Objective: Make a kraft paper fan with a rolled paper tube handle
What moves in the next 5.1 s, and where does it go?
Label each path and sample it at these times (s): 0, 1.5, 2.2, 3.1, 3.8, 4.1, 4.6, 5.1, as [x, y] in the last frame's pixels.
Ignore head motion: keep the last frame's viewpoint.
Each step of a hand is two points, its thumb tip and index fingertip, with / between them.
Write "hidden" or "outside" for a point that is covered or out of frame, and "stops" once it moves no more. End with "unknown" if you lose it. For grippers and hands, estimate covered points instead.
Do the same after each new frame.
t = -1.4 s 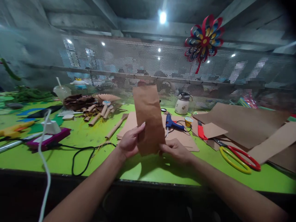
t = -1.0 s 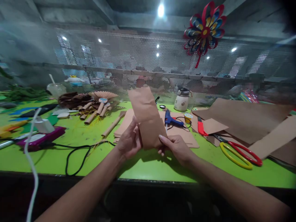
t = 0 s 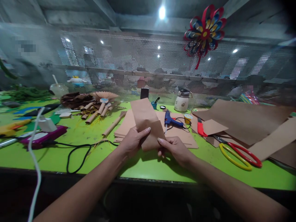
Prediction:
kraft paper strip: [148, 124] [160, 125] [160, 130] [157, 133] [157, 140] [155, 137] [155, 137] [156, 141]
left hand: [153, 130]/[155, 126] [161, 141]/[162, 138] [161, 143]/[162, 141] [149, 141]/[150, 142] [156, 153]/[160, 152] [156, 156]/[157, 156] [156, 158]/[157, 153] [156, 161]/[158, 152]
right hand: [159, 139]/[159, 152] [164, 137]/[166, 139] [165, 137]/[161, 135] [160, 140]/[166, 146] [166, 136]/[166, 132] [156, 178]/[151, 161] [154, 196]/[152, 163] [164, 188]/[162, 166]

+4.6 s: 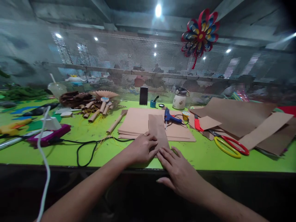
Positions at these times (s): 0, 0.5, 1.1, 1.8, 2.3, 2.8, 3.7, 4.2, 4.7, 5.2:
kraft paper strip: [158, 132] [158, 135] [159, 137] [160, 139] [160, 138] [161, 137] [176, 157] [169, 166] [174, 184] [174, 191]
left hand: [159, 150]/[160, 146] [159, 153]/[160, 145] [158, 171]/[161, 163] [152, 173]/[157, 160] [154, 157]/[150, 156] [154, 141]/[150, 135] [164, 162]/[146, 132] [160, 167]/[151, 145] [162, 182]/[162, 172] [160, 196]/[165, 185]
right hand: [159, 181]/[155, 155] [168, 175]/[164, 157] [165, 174]/[162, 158] [171, 171]/[169, 157] [172, 173]/[169, 158] [171, 174]/[169, 158] [202, 166]/[179, 159] [178, 169]/[175, 171] [191, 191]/[185, 178] [189, 192]/[184, 182]

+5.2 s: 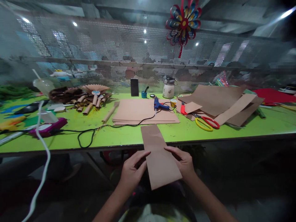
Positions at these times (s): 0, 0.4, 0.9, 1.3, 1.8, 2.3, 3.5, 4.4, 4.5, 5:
kraft paper strip: [158, 155] [159, 156] [159, 156] [156, 146] [160, 155] [157, 136] [151, 122] stops
left hand: [147, 160]/[151, 153] [147, 159]/[151, 155] [147, 160]/[151, 157] [150, 159]/[152, 157] [147, 166]/[153, 163] [153, 155]/[151, 160] [146, 131]/[145, 134] [143, 132]/[144, 132] [144, 134]/[146, 134] [146, 138]/[149, 135]
right hand: [168, 155]/[165, 149] [167, 156]/[164, 151] [166, 157]/[162, 154] [167, 154]/[163, 153] [169, 159]/[167, 155] [167, 150]/[168, 153] [155, 133]/[153, 130] [149, 145]/[148, 136] stops

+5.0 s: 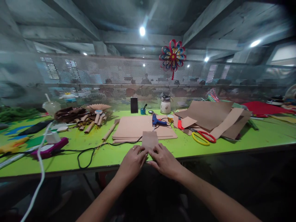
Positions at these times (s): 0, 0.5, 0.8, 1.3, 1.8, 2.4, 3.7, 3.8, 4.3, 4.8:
kraft paper strip: [150, 141] [150, 141] [150, 142] [150, 142] [149, 143] [150, 144] [153, 148] [156, 155] [157, 158] [168, 158]
left hand: [146, 155]/[149, 152] [147, 159]/[150, 154] [145, 157]/[147, 157] [143, 156]/[145, 158] [143, 156]/[145, 156] [139, 151]/[140, 146] [135, 158]/[150, 156] [144, 164]/[151, 157] [152, 171]/[156, 166] [153, 175]/[161, 161]
right hand: [149, 163]/[147, 152] [151, 166]/[150, 153] [157, 165]/[157, 153] [157, 163]/[157, 152] [158, 148]/[155, 143] [156, 141]/[157, 142] [167, 169]/[165, 168] [167, 166]/[166, 163] [170, 161]/[171, 149] [169, 161]/[168, 172]

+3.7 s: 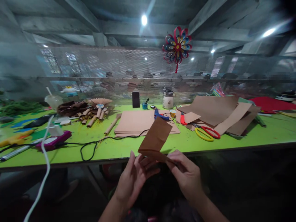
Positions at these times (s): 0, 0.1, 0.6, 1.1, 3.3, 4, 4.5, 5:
kraft paper strip: [155, 143] [158, 150] [159, 153] [170, 154] hidden [153, 145] stops
red utility knife: [183, 119] [183, 119] [183, 119] [183, 119] [191, 123] [185, 147] [183, 167] [184, 162]
left hand: [136, 152]/[152, 151] [146, 159]/[153, 152] [154, 165]/[158, 161] [155, 169]/[163, 156] unknown
right hand: [169, 164]/[168, 163] [170, 161]/[168, 158] [172, 156]/[173, 144] [171, 156]/[170, 167] [191, 124]/[187, 121] [186, 150]/[178, 145] [182, 168]/[176, 166] [183, 164]/[179, 165]

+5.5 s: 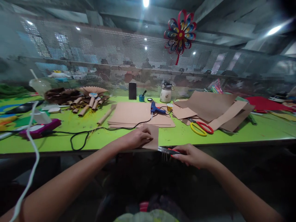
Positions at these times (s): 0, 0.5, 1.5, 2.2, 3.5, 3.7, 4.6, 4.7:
red utility knife: [173, 152] [172, 152] [172, 155] [166, 155] stops
left hand: [151, 139]/[154, 141] [150, 140]/[155, 140] [150, 141]/[155, 141] [150, 140]/[154, 140] [150, 139]/[152, 138] [143, 137]/[144, 135] [144, 143]/[148, 143] [144, 143]/[148, 143]
right hand: [173, 156]/[171, 157] [172, 155]/[171, 158] [172, 158]/[170, 161] [167, 158]/[168, 163] [165, 156]/[168, 162] [167, 156]/[171, 162] [167, 158]/[166, 161] [166, 158]/[165, 160]

